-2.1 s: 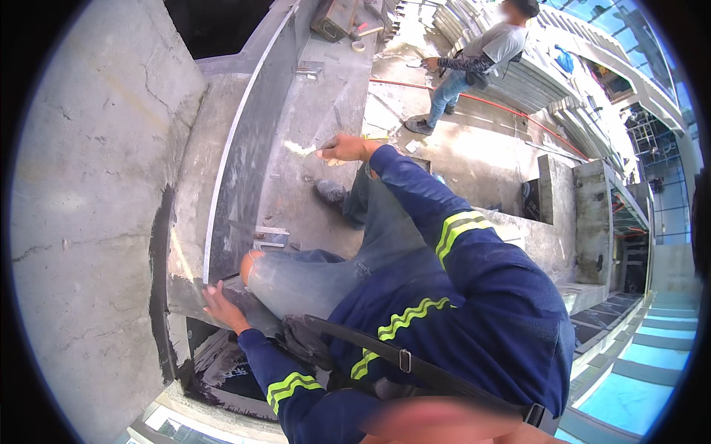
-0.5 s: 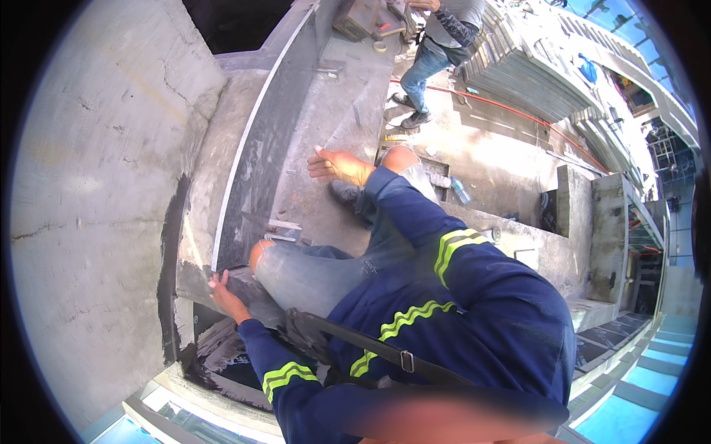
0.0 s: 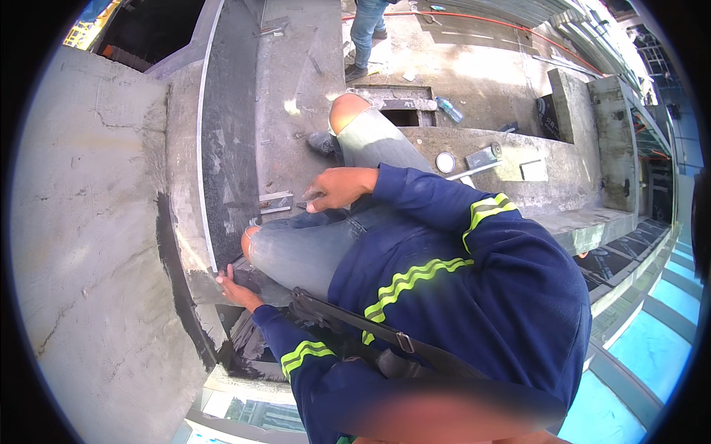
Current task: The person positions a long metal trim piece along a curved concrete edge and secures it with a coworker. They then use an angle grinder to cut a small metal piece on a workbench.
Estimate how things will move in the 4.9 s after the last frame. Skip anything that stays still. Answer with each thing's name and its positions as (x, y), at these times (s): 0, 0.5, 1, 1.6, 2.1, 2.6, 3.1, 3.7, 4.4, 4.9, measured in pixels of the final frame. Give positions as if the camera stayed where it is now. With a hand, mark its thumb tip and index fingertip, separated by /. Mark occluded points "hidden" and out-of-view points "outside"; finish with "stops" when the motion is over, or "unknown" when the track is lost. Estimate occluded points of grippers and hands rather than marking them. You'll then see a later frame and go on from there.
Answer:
small dark stone shim: hidden (228, 281) (235, 275) (239, 275) (238, 273) (238, 273) (240, 272) (240, 271) hidden hidden
left hand: (216, 278)/(221, 269) (228, 269)/(222, 272) (236, 266)/(228, 274) (238, 266)/(232, 274) (238, 265)/(232, 272) (238, 265)/(232, 271) (239, 263)/(232, 271) (239, 258)/(226, 267) (238, 271)/(234, 276) (232, 277)/(233, 280)
right hand: (310, 211)/(308, 200) (327, 215)/(321, 200) (296, 39)/(316, 14) (320, 125)/(306, 115) (314, 122)/(309, 111) (316, 120)/(311, 109) (311, 120)/(307, 109) (279, 167)/(283, 159) (269, 217)/(268, 224) (272, 214)/(264, 227)

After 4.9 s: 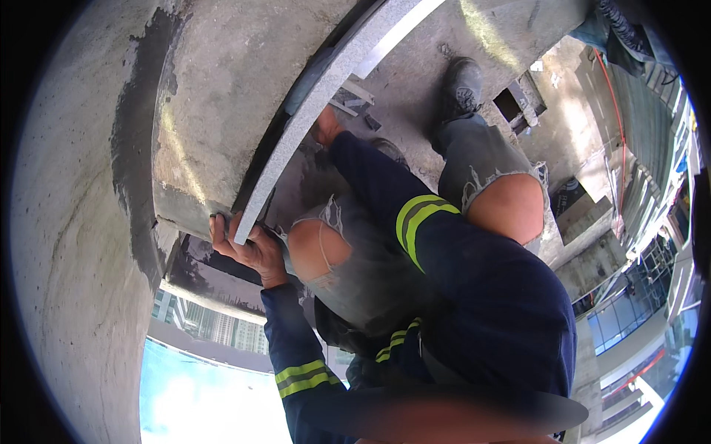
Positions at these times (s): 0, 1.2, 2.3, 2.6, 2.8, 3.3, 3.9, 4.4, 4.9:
small dark stone shim: hidden hidden (247, 191) (247, 194) (249, 196) (252, 202) (261, 205) (264, 210) (268, 207)
left hand: (250, 229)/(239, 212) (248, 224)/(232, 214) (261, 179)/(233, 183) (261, 181)/(234, 185) (261, 183)/(238, 187) (265, 188)/(242, 192) (268, 193)/(249, 193) (270, 198)/(252, 196) (272, 198)/(254, 195)
right hand: (317, 90)/(293, 96) (320, 89)/(297, 96) (540, 137)/(536, 105) (553, 133)/(553, 114) (517, 149)/(519, 123) (494, 147)/(496, 124) (461, 146)/(459, 117) (449, 82)/(446, 43) (376, 146)/(386, 116)

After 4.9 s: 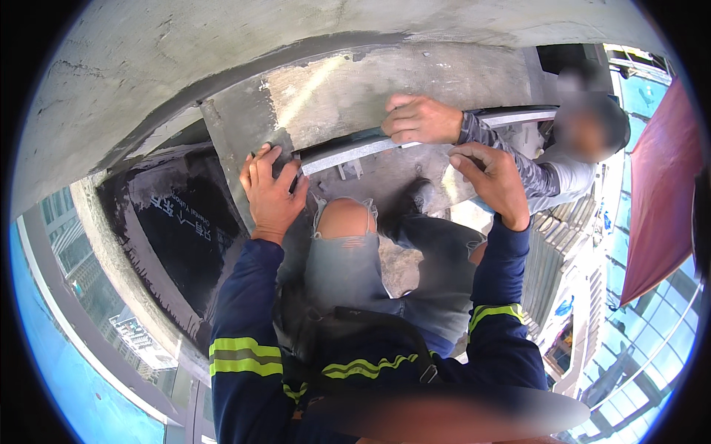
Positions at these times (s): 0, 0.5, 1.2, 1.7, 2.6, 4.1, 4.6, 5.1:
small dark stone shim: (295, 181) (295, 181) (295, 174) (278, 157) hidden (266, 157) hidden hidden
left hand: (302, 177)/(298, 163) (305, 177)/(298, 164) (305, 170)/(297, 162) (294, 157)/(278, 145) (291, 136)/(260, 121) (285, 152)/(261, 138) (287, 144)/(258, 131) (285, 135)/(260, 116)
right hand: (454, 160)/(456, 155) (440, 177)/(441, 169) (421, 249)/(422, 232) (480, 295)/(497, 285) (455, 275)/(476, 270) (467, 284)/(482, 278) (465, 280)/(479, 275) (381, 324)/(395, 298)

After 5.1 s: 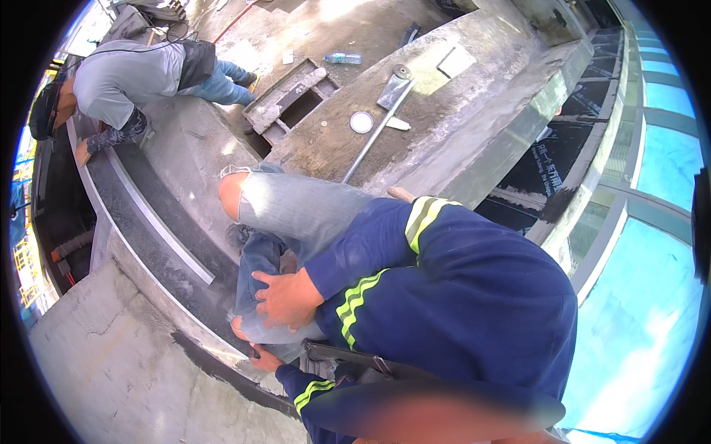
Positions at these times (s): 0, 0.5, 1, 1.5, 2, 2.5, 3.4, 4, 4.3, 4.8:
small dark stone shim: hidden hidden hidden hidden hidden hidden (204, 144) (249, 32) (272, 12) (270, 12)
left hand: (251, 341)/(252, 349) (232, 328)/(241, 316) (246, 300)/(223, 319) (250, 313)/(228, 327) (248, 299)/(218, 312) (244, 259)/(203, 262) (218, 141)/(197, 138) (260, 31)/(249, 32) (283, 10)/(277, 15) (277, 12)/(275, 16)
right hand: (294, 325)/(271, 318) (275, 225)/(242, 208) (258, 216)/(227, 196) (255, 232)/(222, 218) (308, 141)/(300, 110) (473, 126)/(504, 127) (492, 146)/(513, 141) (495, 165)/(517, 164) (425, 135)/(450, 131) (382, 109)/(403, 125)

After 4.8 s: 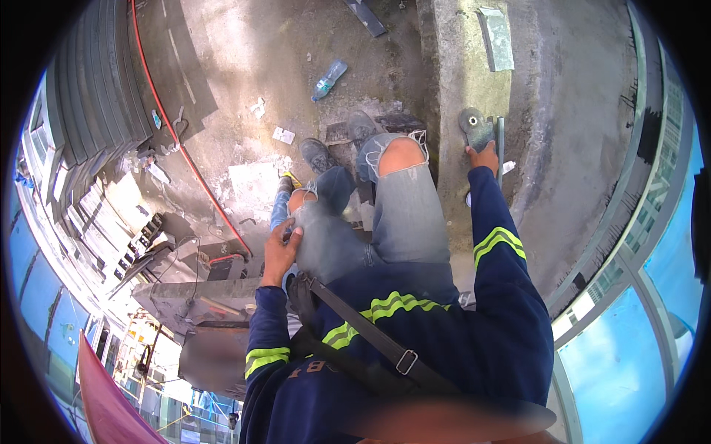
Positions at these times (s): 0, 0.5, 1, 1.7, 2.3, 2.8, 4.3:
dark gray rectangular stone tile piece: (479, 133) (479, 134) (501, 156) (153, 143) (157, 259) (168, 257) (141, 278)
small dark stone shim: (289, 232) (256, 161) (267, 59) (200, 193) (182, 268) (195, 257) hidden
left hand: (300, 228)/(292, 219) (269, 148)/(252, 145) (278, 60)/(273, 52) (155, 200)/(153, 192) (169, 270)/(180, 263) (183, 261)/(195, 254) (179, 276)/(185, 273)
right hand: (467, 148)/(494, 144) (461, 155)/(496, 143) (487, 157)/(508, 160) (141, 139)/(159, 138) (161, 255)/(173, 251) (167, 246)/(182, 246) (139, 266)/(140, 268)

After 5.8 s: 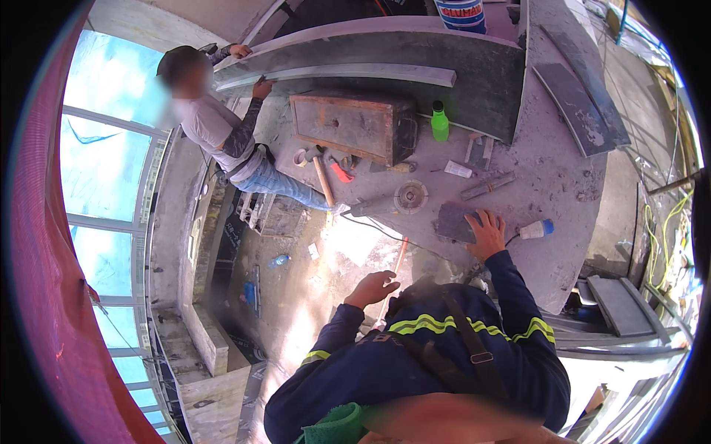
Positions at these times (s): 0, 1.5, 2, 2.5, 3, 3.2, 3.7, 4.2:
angle grinder: (387, 203) (387, 203) (395, 203) (419, 199) (439, 192) stops
left hand: (398, 284)/(393, 276) (346, 295)/(345, 291) (335, 361)/(339, 363) (335, 357)/(338, 358) (288, 265)/(290, 263) (294, 226)/(296, 225) (381, 249)/(387, 243) (433, 265)/(437, 255)
right hand: (469, 247)/(468, 217) (421, 197)/(429, 187) (382, 213)/(371, 200) (412, 210)/(400, 200) (438, 219)/(431, 196) (430, 256)/(441, 234) (497, 254)/(517, 251) (507, 230)/(523, 217)

